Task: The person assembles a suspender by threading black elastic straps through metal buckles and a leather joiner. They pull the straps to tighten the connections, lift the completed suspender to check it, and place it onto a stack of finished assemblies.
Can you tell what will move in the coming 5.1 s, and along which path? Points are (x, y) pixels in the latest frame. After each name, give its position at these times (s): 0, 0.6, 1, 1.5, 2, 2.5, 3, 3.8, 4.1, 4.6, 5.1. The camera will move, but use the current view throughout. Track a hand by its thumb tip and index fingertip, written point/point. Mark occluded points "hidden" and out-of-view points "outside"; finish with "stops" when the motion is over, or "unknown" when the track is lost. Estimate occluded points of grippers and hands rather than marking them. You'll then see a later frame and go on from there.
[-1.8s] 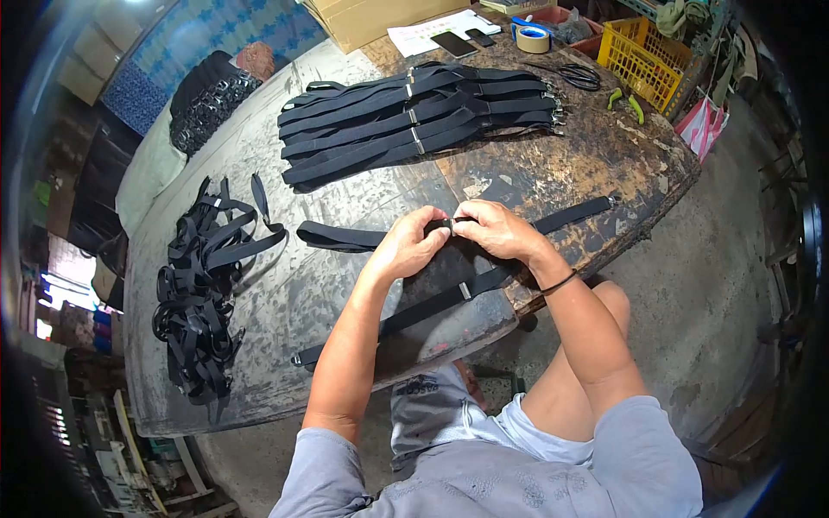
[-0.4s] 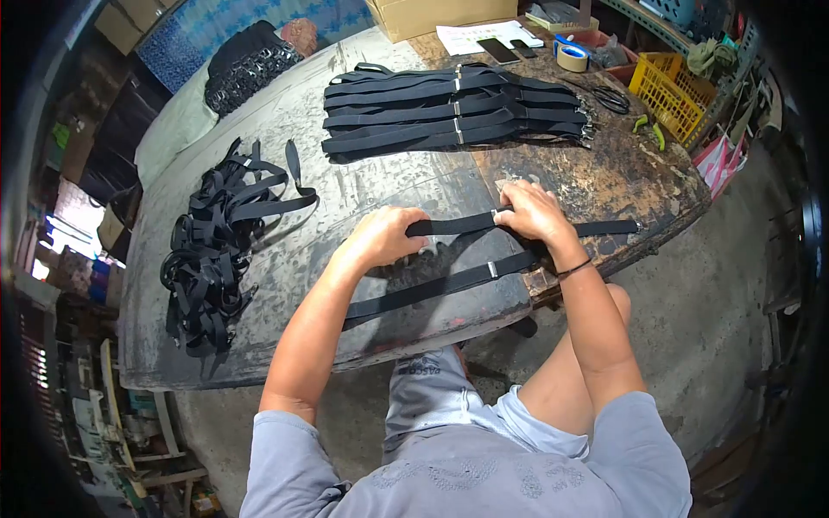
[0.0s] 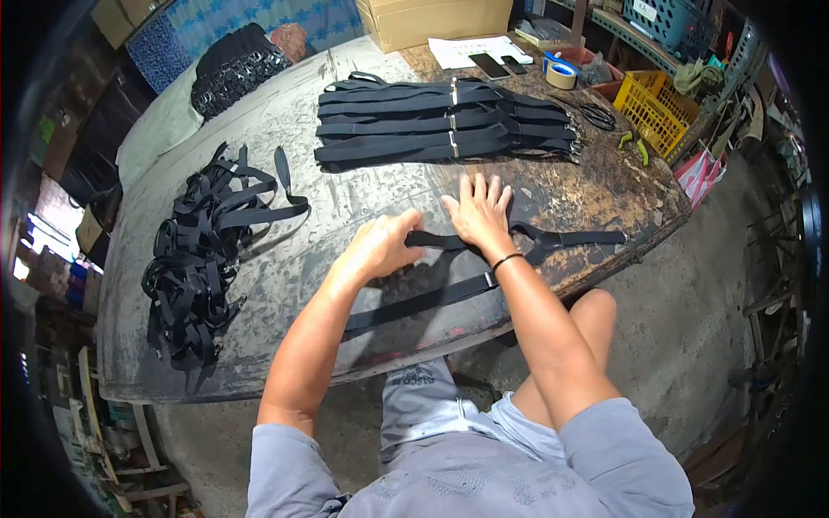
black Y-shaped suspender: (477, 282) (461, 265) (455, 270) (409, 295) (470, 265) (474, 278) (476, 271) (496, 270) stops
left hand: (420, 251)/(415, 230) (336, 310)/(320, 301) (336, 339)/(325, 339) (215, 406)/(209, 411) (321, 289)/(309, 287) (337, 349)/(332, 318) (340, 331)/(335, 306) (343, 317)/(342, 275) (333, 305)/(331, 267) (333, 301)/(325, 261) (345, 301)/(337, 255)
right hand: (447, 198)/(465, 174) (444, 197)/(460, 181) (445, 198)/(458, 183) (449, 198)/(454, 180) (442, 198)/(461, 183) (443, 162)/(452, 169) (573, 222)/(582, 216) (586, 208)/(599, 209) (592, 204)/(603, 209) (598, 201)/(607, 207) (620, 224)/(630, 216)

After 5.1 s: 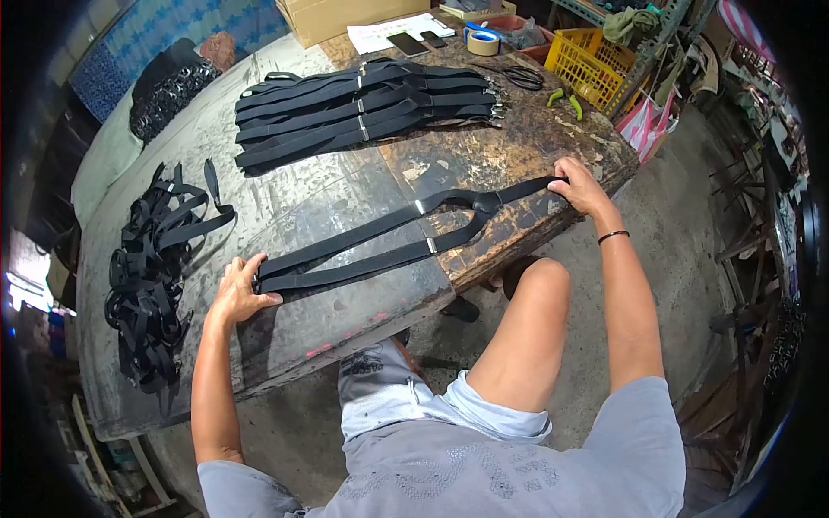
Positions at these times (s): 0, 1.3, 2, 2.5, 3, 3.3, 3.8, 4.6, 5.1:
black Y-shaped suspender: (417, 243) (375, 171) (374, 147) (372, 143) (369, 135) stops
black Y-shaped suspender: hidden hidden hidden hidden hidden hidden (147, 299) (172, 320) (257, 303)
left hand: (276, 301)/(262, 257) (221, 218)/(212, 192) (227, 171)/(230, 143) (272, 177)/(272, 153) (266, 179)/(261, 155) (245, 253)/(241, 248) (154, 287)/(134, 291) (255, 281)/(242, 279) (366, 325)/(369, 281)
right hand: (553, 183)/(563, 174) (518, 123)/(522, 125) (498, 112)/(506, 95) (498, 118)/(505, 103) (506, 125)/(521, 112) (508, 144)/(524, 129) (494, 175)/(509, 158) (442, 194)/(426, 165) (398, 310)/(395, 278)

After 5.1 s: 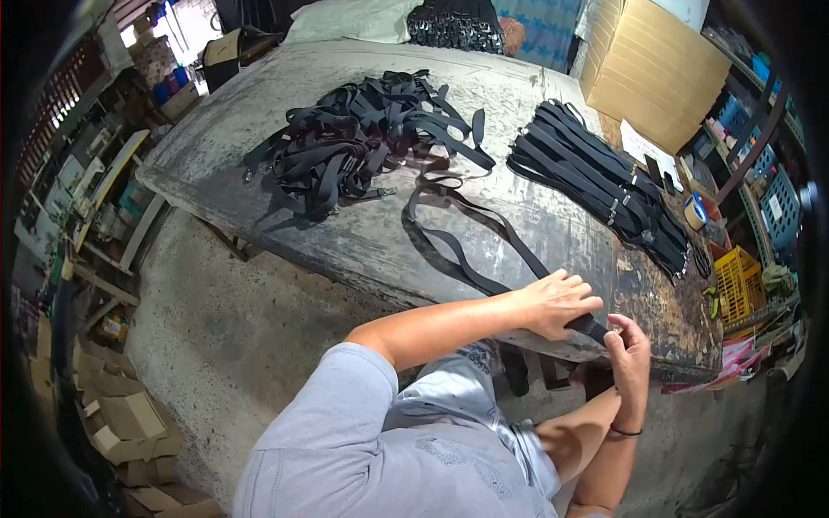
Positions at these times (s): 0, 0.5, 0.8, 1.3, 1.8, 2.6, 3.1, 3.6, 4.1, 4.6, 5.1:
black Y-shaped suspender: (499, 246) (564, 271) (575, 269) (566, 260) (557, 278) (577, 293) (563, 287) (585, 288) (554, 284) (539, 274) (542, 274)
left hand: (562, 328)/(597, 305) (507, 249)/(533, 238) (459, 210)/(484, 199) (415, 174)/(435, 163) (410, 191)/(431, 182) (468, 262)/(467, 240) (460, 248)/(453, 222) (465, 249)/(480, 209) (431, 255)/(434, 232) (429, 268)/(428, 235) (478, 278)/(486, 262)
right hand: (604, 334)/(609, 316) (648, 350)/(657, 333) (654, 348)/(660, 335) (659, 331)/(658, 331) (657, 342)/(655, 335) (685, 328)/(685, 324) (687, 327)/(686, 325) (688, 328)/(688, 323) (691, 330)/(691, 323) (554, 258)/(551, 253) (497, 270)/(496, 266)

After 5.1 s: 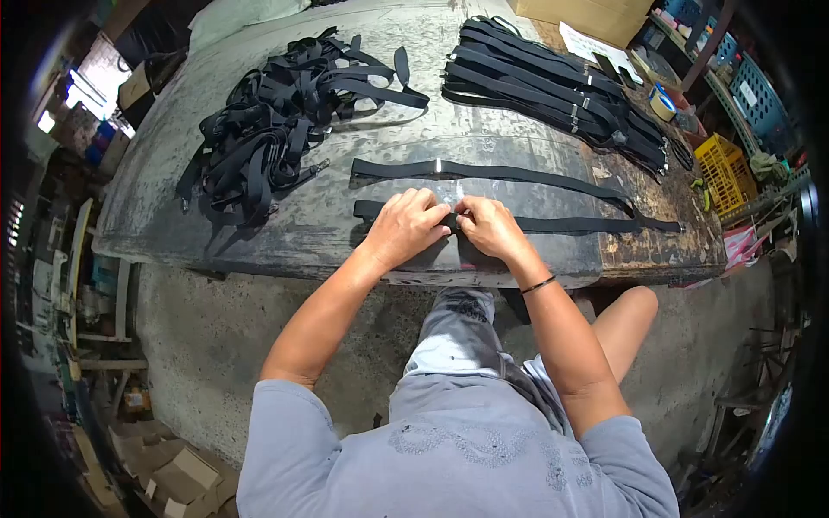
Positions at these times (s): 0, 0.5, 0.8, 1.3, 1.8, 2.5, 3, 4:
black Y-shaped suspender: (512, 207) (523, 208) (529, 204) (548, 205) (560, 206) (569, 205) (576, 203) (578, 202)
left hand: (442, 232)/(445, 211) (449, 231)/(451, 210) (452, 227)/(452, 205) (427, 217)/(427, 195) (423, 209)/(422, 192) (527, 214)/(539, 171) (575, 227)/(582, 210) (575, 229)/(583, 211)
right hand: (461, 216)/(459, 211) (467, 221)/(464, 208) (465, 235)/(467, 204) (542, 228)/(546, 210) (581, 231)/(585, 215) (586, 233)/(590, 218) (588, 232)/(591, 217) (593, 230)/(598, 211)

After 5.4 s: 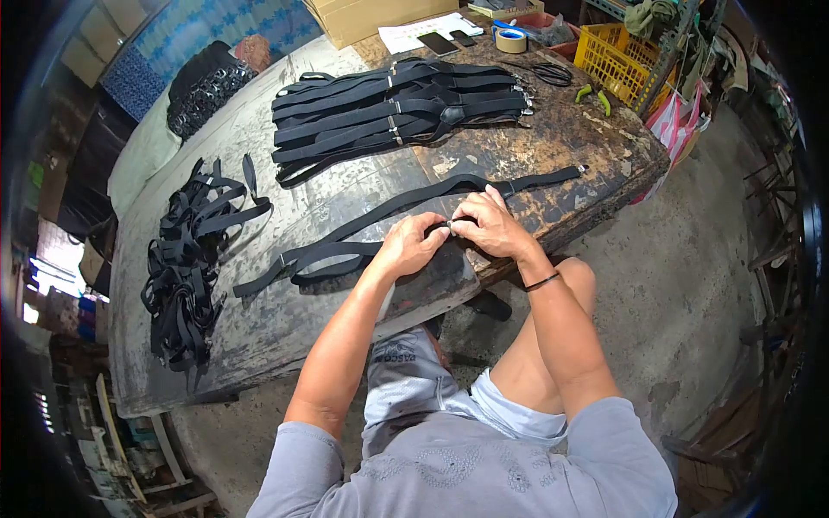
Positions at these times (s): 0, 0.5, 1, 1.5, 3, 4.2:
left hand: (443, 231)/(439, 221) (439, 221)/(442, 225) (444, 225)/(441, 223) (447, 227)/(446, 226) (462, 241)/(441, 221) (459, 242)/(445, 228)
right hand: (455, 228)/(458, 224) (451, 235)/(448, 215) (450, 237)/(452, 217) (458, 227)/(462, 221) (460, 204)/(459, 209) (461, 210)/(460, 212)

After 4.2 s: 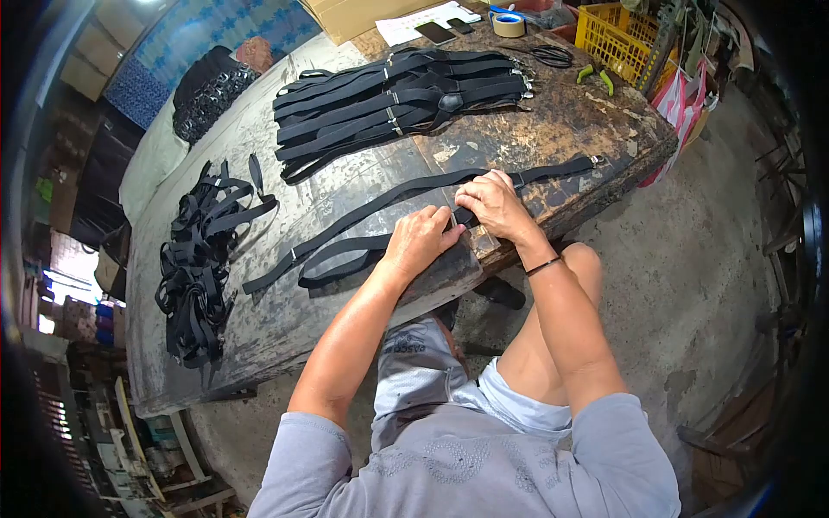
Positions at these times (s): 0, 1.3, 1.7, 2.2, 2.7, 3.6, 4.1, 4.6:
black Y-shaped suspender: (427, 207) (396, 254) (389, 265) (359, 279) (394, 244) (359, 250) (359, 244) (351, 243)
left hand: (460, 230)/(446, 216) (319, 316)/(324, 298) (286, 351)/(294, 332) (215, 366)/(218, 359) (278, 298)/(275, 285) (261, 280)/(260, 274) (267, 273)/(266, 264) (269, 273)/(256, 246)
right hand: (461, 197)/(461, 200) (410, 192)/(420, 167) (414, 189)/(425, 167) (412, 191)/(421, 169) (436, 144)/(439, 137) (293, 264)/(286, 257) (300, 251)/(297, 248) (288, 260)/(278, 239)

